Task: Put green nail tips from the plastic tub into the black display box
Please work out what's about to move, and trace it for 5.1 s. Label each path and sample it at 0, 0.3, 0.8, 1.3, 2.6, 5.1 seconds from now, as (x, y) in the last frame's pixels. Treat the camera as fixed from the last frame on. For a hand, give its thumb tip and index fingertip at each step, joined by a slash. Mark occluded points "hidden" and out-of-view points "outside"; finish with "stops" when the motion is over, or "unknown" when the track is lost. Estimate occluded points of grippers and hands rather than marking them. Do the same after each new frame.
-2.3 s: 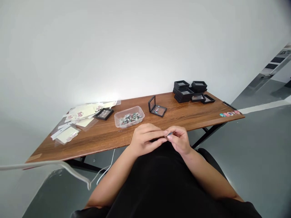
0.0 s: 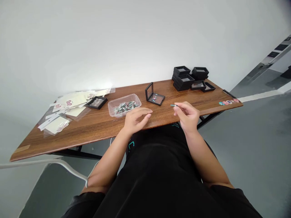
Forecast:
black hinged display box: (155, 97) (155, 97) (154, 96) (152, 96) (157, 110) (157, 108)
dark green nail tip: (173, 105) (160, 102) hidden hidden (154, 112) (154, 112)
left hand: (152, 120)/(151, 112) (156, 119)/(156, 112) (158, 112)/(157, 104) (157, 112)/(155, 104) (153, 120)/(152, 113) (154, 119)/(153, 111)
right hand: (173, 108)/(173, 106) (159, 101)/(161, 100) (156, 102)/(159, 101) (157, 101)/(160, 100) (166, 109)/(168, 108) (170, 110)/(173, 110)

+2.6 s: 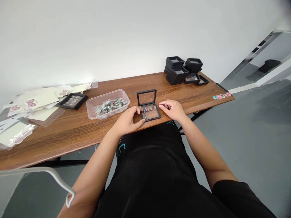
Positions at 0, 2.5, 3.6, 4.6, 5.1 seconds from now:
clear plastic tub of nail tips: (108, 105) (108, 105) (106, 102) (160, 122) (168, 185)
black hinged display box: (149, 109) (148, 107) (149, 100) stops
left hand: (145, 120)/(144, 112) (146, 119)/(145, 110) (100, 115)/(94, 112) (137, 155)/(127, 157) unknown
right hand: (159, 106)/(161, 104) (163, 108)/(166, 107) (164, 107)/(166, 105) (181, 148)/(188, 98) (206, 198)/(202, 147)

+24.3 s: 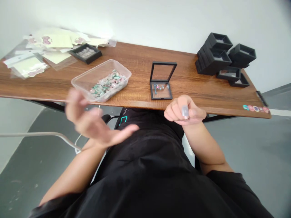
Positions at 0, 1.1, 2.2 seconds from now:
shimmery grey-green nail tip: (185, 112) (153, 115) (161, 104)
left hand: (136, 132)/(88, 115) (153, 121)/(153, 112) (159, 109)/(161, 101)
right hand: (190, 114)/(186, 118) (154, 124)/(154, 112) (162, 102)/(161, 105)

